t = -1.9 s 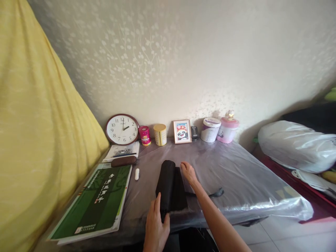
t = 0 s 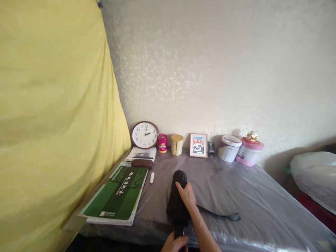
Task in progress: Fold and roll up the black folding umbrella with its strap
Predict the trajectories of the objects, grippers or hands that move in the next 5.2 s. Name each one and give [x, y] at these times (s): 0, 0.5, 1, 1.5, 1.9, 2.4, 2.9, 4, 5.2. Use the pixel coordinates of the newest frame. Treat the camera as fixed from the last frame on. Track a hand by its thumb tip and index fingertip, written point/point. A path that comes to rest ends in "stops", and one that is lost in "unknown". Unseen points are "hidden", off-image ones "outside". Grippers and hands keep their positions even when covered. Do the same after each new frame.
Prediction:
right hand: [179, 183]/[183, 183] [182, 180]/[181, 181] [182, 185]/[182, 184] [183, 186]/[178, 189] [181, 188]/[177, 192] [181, 186]/[179, 190] [180, 186]/[177, 188] [178, 190]/[178, 189] [180, 197]/[186, 189]

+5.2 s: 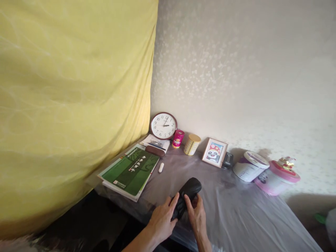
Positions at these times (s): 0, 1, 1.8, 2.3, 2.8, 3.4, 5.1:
black folding umbrella: [185, 197] [184, 198] [181, 200] [183, 199] [183, 198] [183, 197] [196, 200]
left hand: [174, 220]/[179, 193] [173, 220]/[182, 200] [164, 226]/[170, 199] [160, 226]/[174, 201] unknown
right hand: [187, 196]/[194, 192] [186, 195]/[185, 196] [181, 190]/[179, 186] [198, 202]/[195, 199] [212, 209]/[208, 206] [214, 211]/[208, 208] [215, 230]/[214, 233]

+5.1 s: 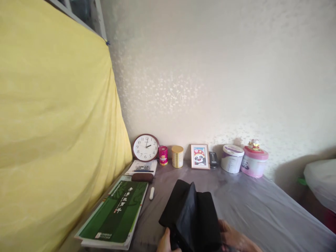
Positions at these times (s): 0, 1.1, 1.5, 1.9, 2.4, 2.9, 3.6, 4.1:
black folding umbrella: [190, 214] [194, 220] [195, 223] [196, 228] stops
left hand: [178, 250]/[177, 227] outside/[182, 230] outside/[182, 231] outside/[183, 236] [182, 247]/[190, 226] [179, 248]/[188, 227] outside/[187, 225] outside/[186, 226]
right hand: [212, 240]/[214, 243] [190, 197]/[185, 196] [186, 191]/[184, 194] [182, 199]/[181, 203] [182, 199]/[184, 205] [192, 189]/[189, 189] [223, 210]/[222, 208] [212, 221]/[211, 215]

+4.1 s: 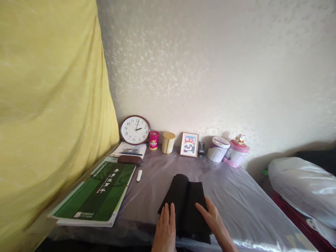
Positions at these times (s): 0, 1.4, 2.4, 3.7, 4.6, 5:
black folding umbrella: [183, 206] [180, 202] [180, 204] [178, 203] stops
left hand: [165, 247]/[173, 205] [170, 232]/[174, 206] [167, 235]/[172, 203] [165, 239]/[169, 204] [170, 229]/[175, 205] [167, 232]/[173, 204]
right hand: [197, 202]/[196, 196] [169, 196]/[164, 198] [190, 175]/[187, 175] [180, 181]/[177, 180] [168, 191]/[164, 194] [173, 191]/[168, 189]

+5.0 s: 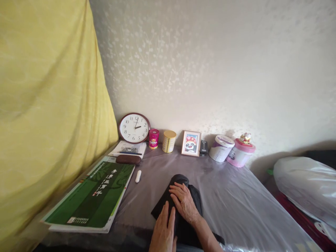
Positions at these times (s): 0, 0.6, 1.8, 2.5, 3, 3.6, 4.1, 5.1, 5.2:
left hand: [167, 238]/[174, 208] [168, 239]/[170, 206] [165, 242]/[169, 205] [165, 248]/[168, 207] [166, 249]/[169, 212] [165, 237]/[168, 219] [168, 242]/[172, 207] [164, 244]/[168, 204] [164, 243]/[168, 203]
right hand: [173, 195]/[168, 192] [181, 176]/[178, 173] [200, 190]/[197, 195] [197, 184]/[194, 188] [179, 176]/[179, 177] [172, 185]/[170, 186] [172, 191]/[167, 190] [201, 191]/[198, 195] [199, 189]/[196, 196]

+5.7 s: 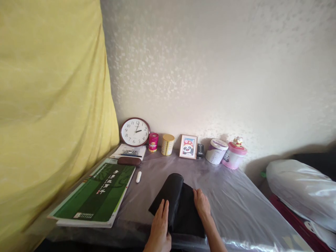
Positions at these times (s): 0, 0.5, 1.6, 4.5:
left hand: [162, 237]/[167, 201] [163, 242]/[168, 203] [163, 236]/[163, 213] [158, 227]/[158, 198]
right hand: [195, 191]/[194, 195] [191, 180]/[189, 188] [171, 183]/[168, 185] [186, 200]/[183, 197]

